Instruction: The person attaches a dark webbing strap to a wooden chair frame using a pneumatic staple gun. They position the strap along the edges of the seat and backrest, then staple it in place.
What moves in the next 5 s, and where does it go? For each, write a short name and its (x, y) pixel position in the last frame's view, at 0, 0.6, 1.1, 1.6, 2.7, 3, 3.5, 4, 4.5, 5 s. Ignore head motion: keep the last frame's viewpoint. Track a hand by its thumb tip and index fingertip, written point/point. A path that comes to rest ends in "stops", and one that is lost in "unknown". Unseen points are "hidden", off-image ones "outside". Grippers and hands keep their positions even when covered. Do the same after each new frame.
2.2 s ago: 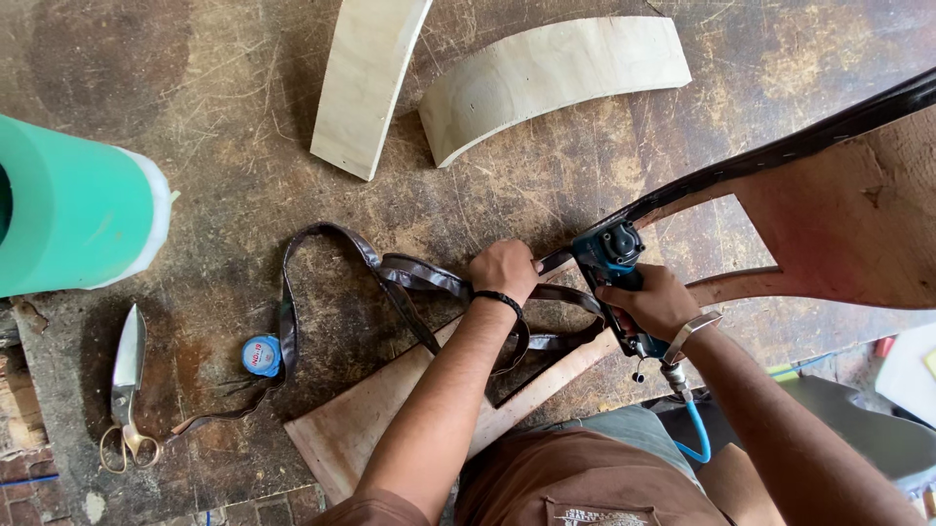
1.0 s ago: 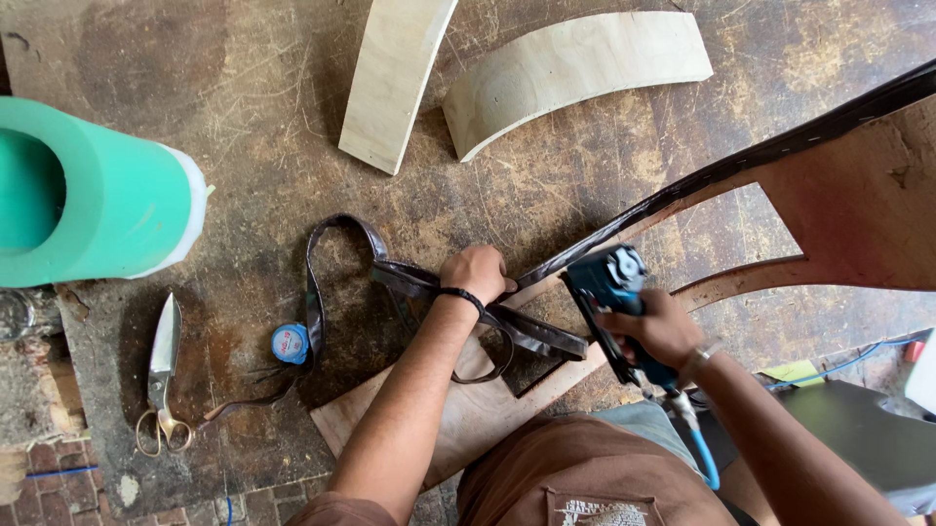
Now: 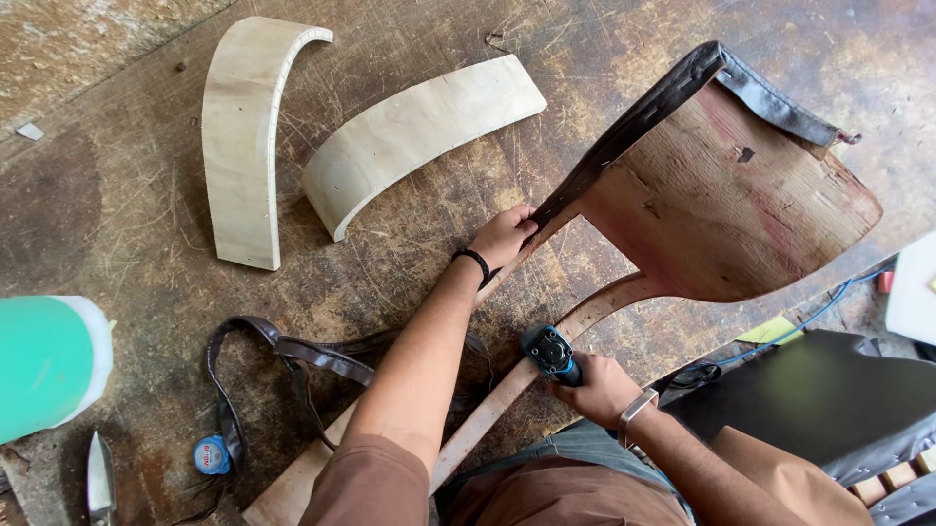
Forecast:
blue pneumatic staple gun: (556, 358) (569, 347) (585, 348) (581, 334) (488, 357) (462, 351) (461, 352) (434, 376) (394, 408) (437, 441)
wooden chair frame: (614, 248) (595, 262) (595, 262) (587, 244) (586, 278) (587, 272) (580, 273) (572, 283) (546, 298) (538, 297)
dark webbing strap: (314, 354) (286, 426) (221, 446) (232, 414) (237, 438) (244, 436) (247, 436) (252, 427) (236, 439) (250, 421)
left hand: (534, 225)/(539, 222) (269, 446)/(278, 433) (301, 392)/(301, 376) (421, 334)/(413, 332) (396, 343)/(389, 345) (391, 342)/(383, 342) (392, 342)/(385, 344) (361, 364)/(361, 361) (340, 383)/(338, 379) (319, 388)/(322, 384)
right hand: (551, 390)/(564, 385) (563, 374)/(581, 378) (576, 373)/(598, 383) (572, 363)/(590, 372) (473, 367)/(493, 381) (449, 356)/(467, 380) (449, 360)/(463, 377) (418, 386)/(436, 404) (377, 418)/(393, 432) (418, 448)/(424, 437)

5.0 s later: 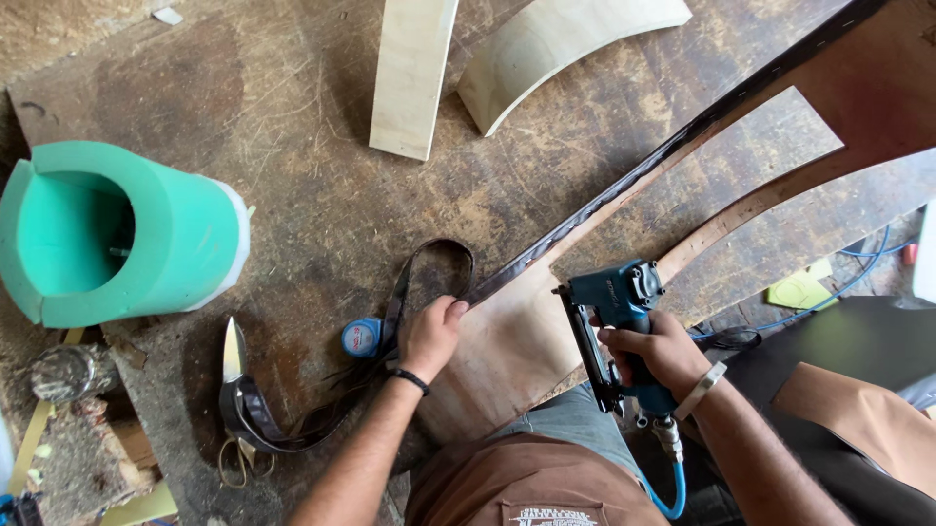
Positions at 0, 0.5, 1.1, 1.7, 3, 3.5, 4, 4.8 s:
blue pneumatic staple gun: (620, 329) (639, 327) (631, 286) (623, 303) (711, 303) (655, 292) (684, 297) (734, 308)
wooden chair frame: (717, 183) (746, 164) (729, 167) (721, 169) (797, 171) (797, 171) (797, 171) (764, 176)
dark webbing strap: (388, 343) (393, 337) (395, 345) (399, 346) (414, 364) (414, 364) (414, 364) (405, 346)
left hand: (465, 303)/(459, 305) (519, 289)/(511, 287) (517, 300)/(510, 297) (509, 310)/(502, 303) (670, 420)/(653, 323) (618, 317)/(642, 328) (555, 302)/(547, 284) (530, 266)/(528, 270)
right hand: (603, 334)/(598, 331) (622, 337)/(633, 350) (611, 295)/(612, 295) (609, 318)/(613, 322) (734, 309)/(719, 334) (681, 303)/(635, 280) (701, 327)/(638, 290) (715, 321)/(722, 338)

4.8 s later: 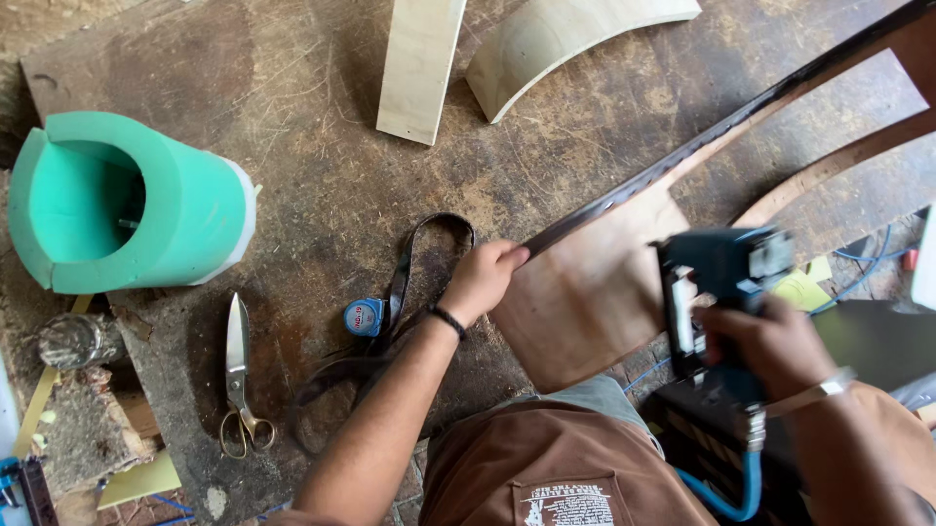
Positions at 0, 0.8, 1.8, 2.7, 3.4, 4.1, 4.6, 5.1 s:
blue pneumatic staple gun: (720, 300) (821, 349) (745, 412) (735, 409) (823, 380) (836, 355) (801, 346) (770, 277)
wooden chair frame: (753, 168) (727, 192) (741, 195) (741, 203) (737, 194) (740, 206) (746, 196) (740, 171)
dark webbing strap: (395, 321) (415, 298) (399, 298) (397, 302) (403, 297) (437, 277) (445, 274) (435, 272)
left hand: (522, 253)/(521, 258) (558, 321)/(564, 339) (609, 361)/(622, 354) (607, 361)/(615, 357) (601, 364)/(615, 342) (644, 266)/(639, 269) (642, 271)/(629, 257) (643, 288)/(639, 283)
right hand: (700, 312)/(707, 329) (785, 398)/(824, 411) (747, 479)/(767, 428) (734, 476)/(749, 432) (787, 444)/(805, 403) (817, 382)/(822, 385) (780, 374)/(771, 354) (763, 318)/(781, 327)

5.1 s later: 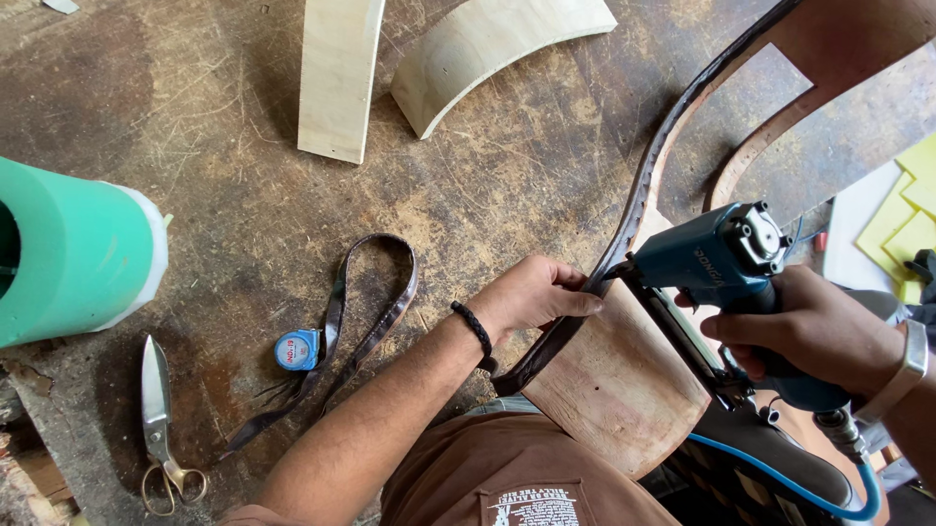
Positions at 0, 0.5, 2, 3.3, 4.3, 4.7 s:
blue pneumatic staple gun: (720, 289) (736, 328) (768, 362) (747, 228) (485, 185) (485, 185)
wooden chair frame: (687, 190) (686, 195) (679, 204) (680, 184) (609, 251) (606, 253)
dark webbing strap: (383, 324) (390, 323) (380, 335) (407, 349) (421, 332) (423, 336)
left hand: (601, 309)/(597, 301) (572, 346)/(569, 351) (509, 320)/(508, 328) (436, 319)/(447, 307) (484, 288)/(501, 291) (478, 294)/(489, 293)
right hand: (716, 331)/(732, 337) (720, 380)/(716, 351) (747, 399)/(746, 393) (772, 275)/(758, 235) (485, 264)/(484, 256) (499, 279)/(507, 266)

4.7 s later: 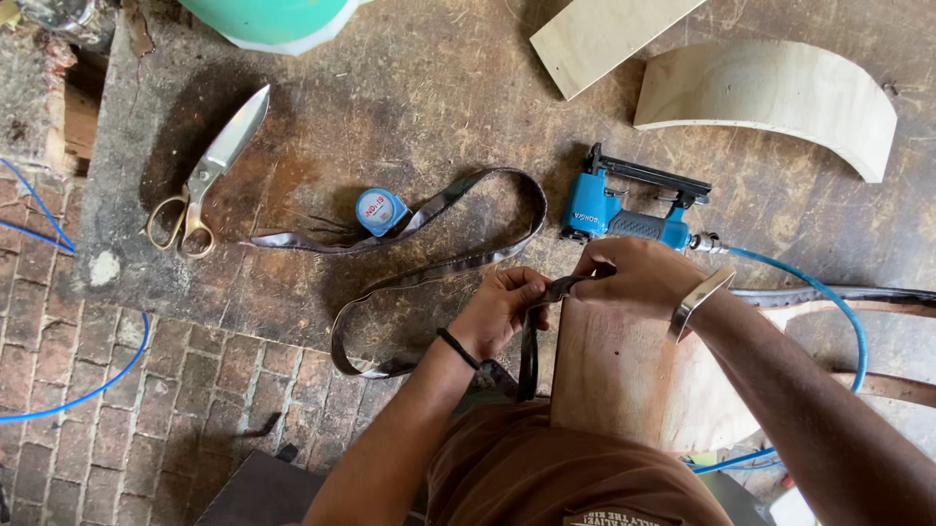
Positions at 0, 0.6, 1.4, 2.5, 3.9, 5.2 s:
blue pneumatic staple gun: (629, 205) (629, 205) (629, 205) (629, 205) (614, 175) (627, 218)
wooden chair frame: (687, 365) (669, 362) (667, 351) (655, 346) (650, 326) (638, 331)
dark webbing strap: (461, 264) (452, 264) (445, 253) (443, 250) (432, 242) (427, 252)
left hand: (539, 280)/(549, 288) (553, 262)/(555, 284) (558, 269)/(563, 276) (561, 271)/(560, 275) (562, 259)/(556, 246) (591, 257)/(573, 226)
right hand: (577, 291)/(588, 285) (575, 283)/(601, 287) (574, 268)/(588, 264) (579, 261)/(586, 259) (622, 225)/(633, 184) (645, 267)/(670, 257)

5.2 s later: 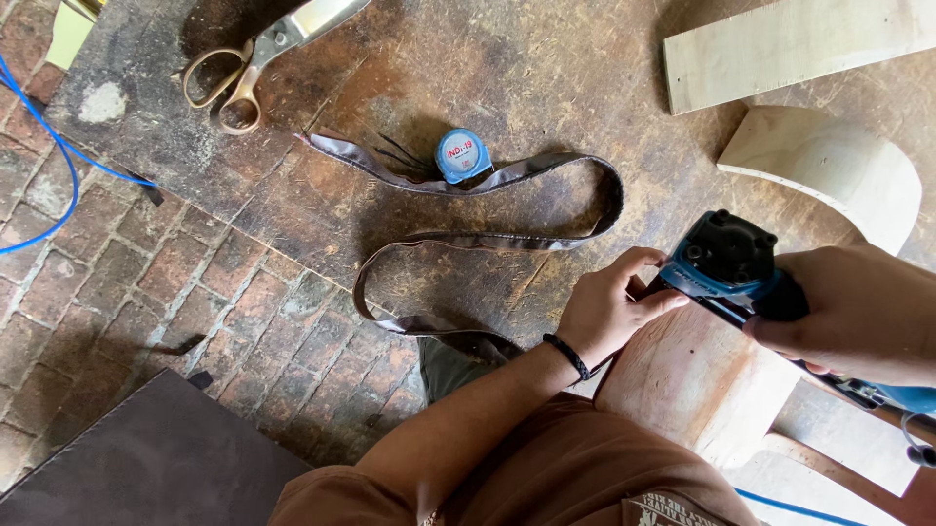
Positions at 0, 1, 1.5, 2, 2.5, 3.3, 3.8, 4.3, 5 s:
blue pneumatic staple gun: (746, 282) (739, 321) (693, 309) (806, 329) (796, 293) (787, 286) (818, 318) (817, 321) (771, 373)
wooden chair frame: (709, 387) (701, 398) (695, 398) (723, 357) (727, 362) (746, 364) (745, 356) (747, 360) (791, 300)
left hand: (680, 303)/(665, 265) (613, 319)/(608, 321) (619, 336)/(610, 331) (637, 318)/(647, 330) (641, 334)/(645, 333) (663, 334)/(664, 328) (636, 349)/(661, 324) (648, 359)/(674, 313) (652, 354)/(675, 311)
right hand: (752, 334)/(776, 332) (731, 368)/(759, 378) (702, 349)/(724, 346) (773, 378)/(813, 398) (775, 347)/(821, 360) (782, 339)/(823, 346) (797, 369)/(839, 377) (793, 379)/(822, 380) (778, 430)/(802, 430)

